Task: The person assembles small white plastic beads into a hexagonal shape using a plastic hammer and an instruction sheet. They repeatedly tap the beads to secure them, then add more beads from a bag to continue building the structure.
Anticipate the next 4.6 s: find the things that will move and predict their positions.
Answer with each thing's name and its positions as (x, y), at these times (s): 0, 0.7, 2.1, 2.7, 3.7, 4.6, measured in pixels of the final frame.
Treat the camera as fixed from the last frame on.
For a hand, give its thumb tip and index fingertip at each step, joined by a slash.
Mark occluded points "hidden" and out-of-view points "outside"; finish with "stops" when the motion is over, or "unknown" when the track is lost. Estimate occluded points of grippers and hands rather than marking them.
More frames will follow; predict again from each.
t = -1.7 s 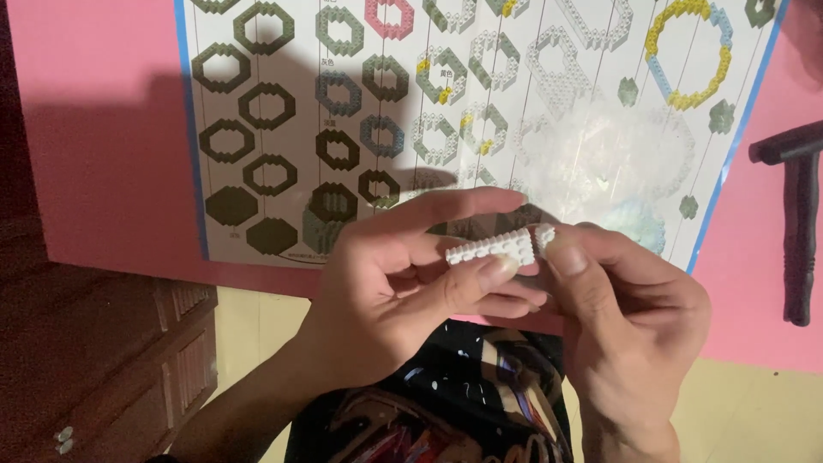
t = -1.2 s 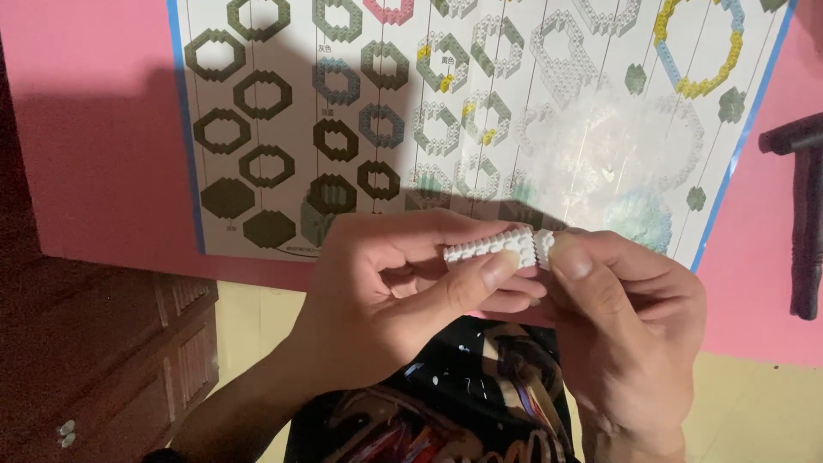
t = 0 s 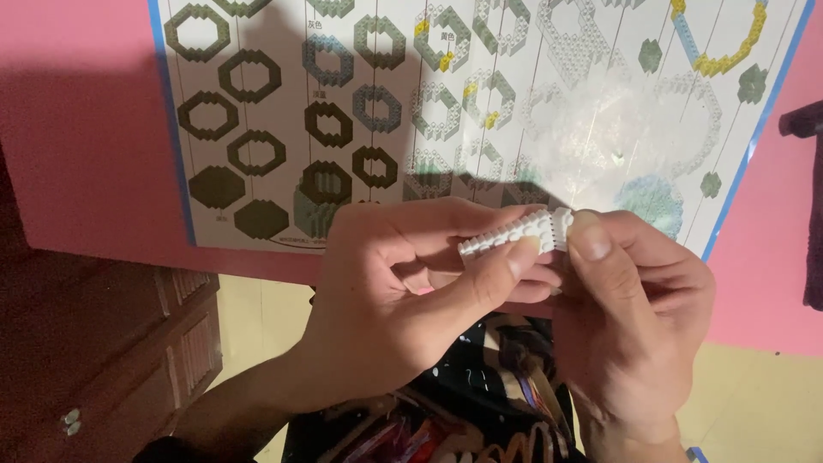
white studded block plate: (508, 237) (509, 233) (501, 242) (525, 263) (511, 173) (524, 155)
small white block: (562, 228) (563, 221) (560, 228) (575, 255) hidden hidden
black plastic hammer: (815, 193) (815, 193) (815, 193) (815, 193) (815, 193) (640, 230)
left hand: (523, 267)/(544, 235) (525, 257)/(547, 227) (521, 258)/(535, 212) (536, 282)/(550, 224) (522, 170)/(506, 129) (546, 315)/(523, 134)
right hand: (587, 234)/(557, 239) (586, 228)/(558, 239) (572, 227)/(553, 226) (584, 251)/(574, 245) (796, 284)/outside (678, 312)/(659, 312)

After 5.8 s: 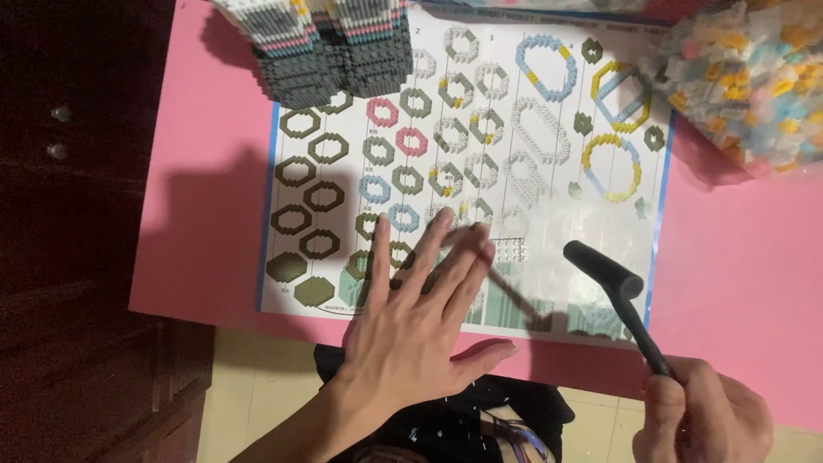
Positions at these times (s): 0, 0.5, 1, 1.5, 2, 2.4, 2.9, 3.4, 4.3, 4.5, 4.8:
black plastic hammer: (626, 309) (608, 295) (601, 293) (574, 276) (601, 307) (565, 298) (584, 298) (564, 294) (555, 296) (560, 301) (703, 268)
right hand: (669, 377)/(649, 385) (658, 367)/(646, 376) (657, 363)/(646, 376) (642, 348)/(629, 362) (664, 367)/(643, 386) (644, 362)/(620, 368) (650, 363)/(639, 392) (640, 360)/(614, 376) (626, 373)/(613, 373) (620, 359)/(614, 374) (723, 361)/(681, 381)

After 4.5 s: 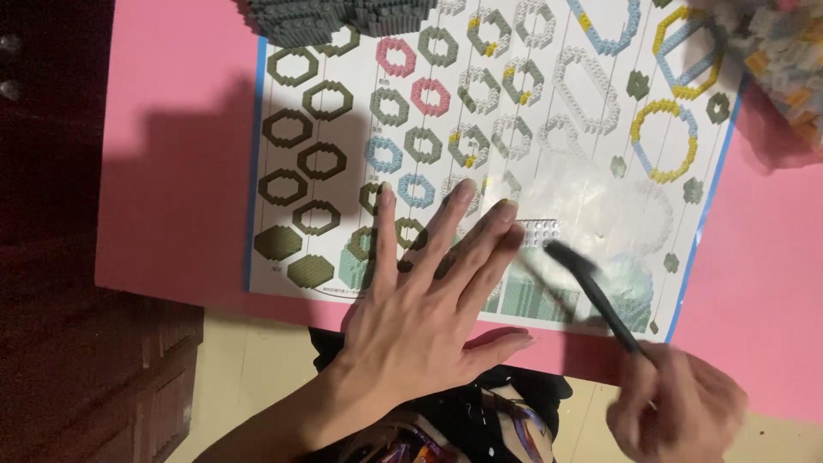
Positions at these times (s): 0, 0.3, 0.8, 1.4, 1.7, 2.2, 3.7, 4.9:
white studded block plate: (535, 233) (535, 233) (534, 223) (532, 201) (548, 183) stops
black plastic hammer: (599, 298) (782, 276) (748, 240) (712, 231) (707, 228) (688, 224) (666, 260) (668, 238)
left hand: (534, 348)/(522, 224) (537, 342)/(524, 223) (494, 217)/(541, 175) (550, 236)/(536, 141) (581, 230)/(540, 143) (571, 235)/(546, 126) (579, 236)/(530, 135) (565, 219)/(543, 134)
right hand: (651, 358)/(637, 369) (764, 366)/(712, 382) (764, 324)/(715, 340) (744, 302)/(716, 298) (738, 303)/(724, 296) (731, 302)/(707, 300) (686, 333)/(695, 328) (690, 305)/(691, 311)

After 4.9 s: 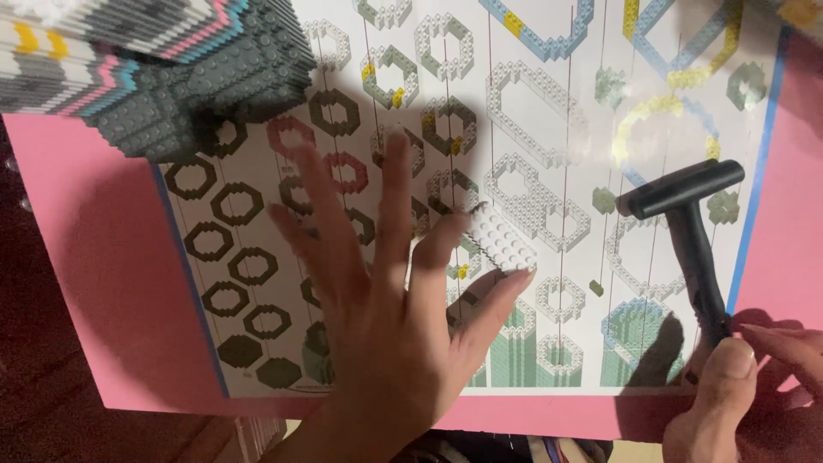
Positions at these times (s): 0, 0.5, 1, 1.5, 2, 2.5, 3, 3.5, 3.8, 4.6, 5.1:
white studded block plate: (500, 239) (525, 283) (511, 377) (512, 215) hidden hidden hidden hidden hidden hidden hidden
black plastic hammer: (694, 251) (756, 295) outside stops
clear bag of mixed-color blocks: hidden hidden hidden hidden hidden outside hidden (520, 97) (381, 219) (481, 116) (476, 110)
left hand: (540, 267)/(464, 203) (509, 282)/(526, 299) (520, 397)/(501, 392) (507, 257)/(536, 162) (494, 193)/(458, 205) (547, 340)/(567, 204) unknown
right hand: (736, 337)/(743, 336) (734, 332)/(762, 325) (691, 328)/(715, 314) unknown

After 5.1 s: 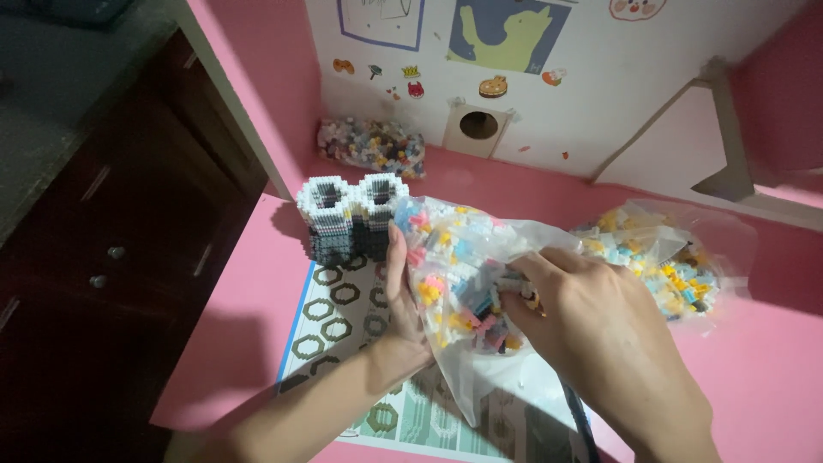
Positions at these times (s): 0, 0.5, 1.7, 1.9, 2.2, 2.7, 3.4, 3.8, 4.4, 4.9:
clear bag of mixed-color blocks: (473, 280) (472, 285) (458, 242) (460, 245) (465, 251) (457, 264) (463, 268) stops
left hand: (396, 253)/(413, 218) (399, 259)/(398, 225) (380, 239)/(351, 202) (362, 225)/(350, 192) (366, 220)/(367, 186) (440, 280)/(387, 216) (447, 282)/(381, 224) (406, 266)/(386, 231) (388, 240)/(391, 203) (390, 241)/(406, 201)
right hand: (518, 292)/(534, 298) (520, 309)/(521, 293) (534, 379)/(524, 372) (543, 385)/(538, 355) (605, 308)/(605, 287) (519, 255)/(520, 260) (501, 262)/(539, 273) (499, 262)/(505, 264) (517, 257)/(506, 244) (533, 277)/(550, 290)

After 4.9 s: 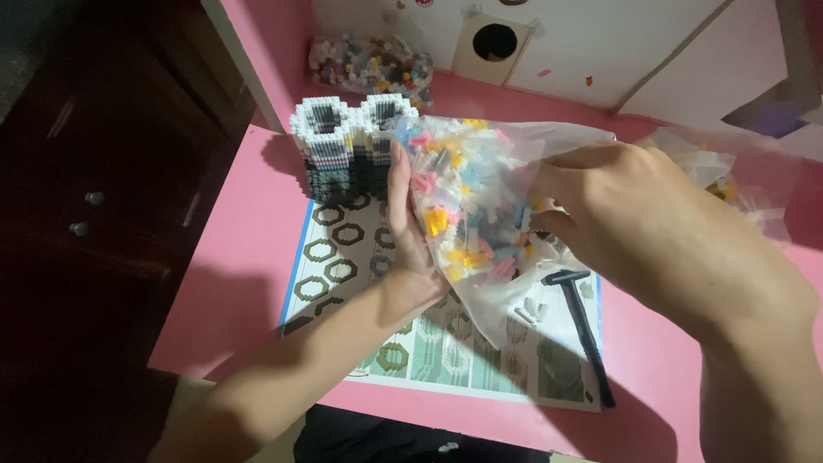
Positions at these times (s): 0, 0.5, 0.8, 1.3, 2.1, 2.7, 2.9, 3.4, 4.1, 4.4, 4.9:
white studded block plate: hidden hidden hidden hidden hidden hidden (482, 244) (482, 244) (480, 232) (479, 229) (478, 201)
clear bag of mixed-color blocks: (478, 208) (482, 206) (494, 207) (482, 205) (506, 205) (541, 127) (528, 111) (513, 116) (511, 137) hidden hidden
left hand: (397, 175)/(413, 131) (392, 160)/(442, 127) (388, 155)/(471, 126) (386, 163)/(399, 124) (414, 158)/(472, 127) (460, 96)/(517, 106) (458, 102)/(503, 130) (491, 241)/(481, 218) (477, 240)/(479, 223) (472, 236)/(481, 211) (483, 205)/(482, 191)
right hand: (563, 211)/(582, 226) (553, 219)/(552, 208) (590, 239)/(585, 216) (585, 360)/(575, 342) (559, 402)/(674, 196) (588, 104)/(593, 98) (574, 83)/(572, 79) (549, 106)/(573, 109) (533, 276)/(547, 280) (502, 297)/(527, 285) (516, 303)/(529, 296)

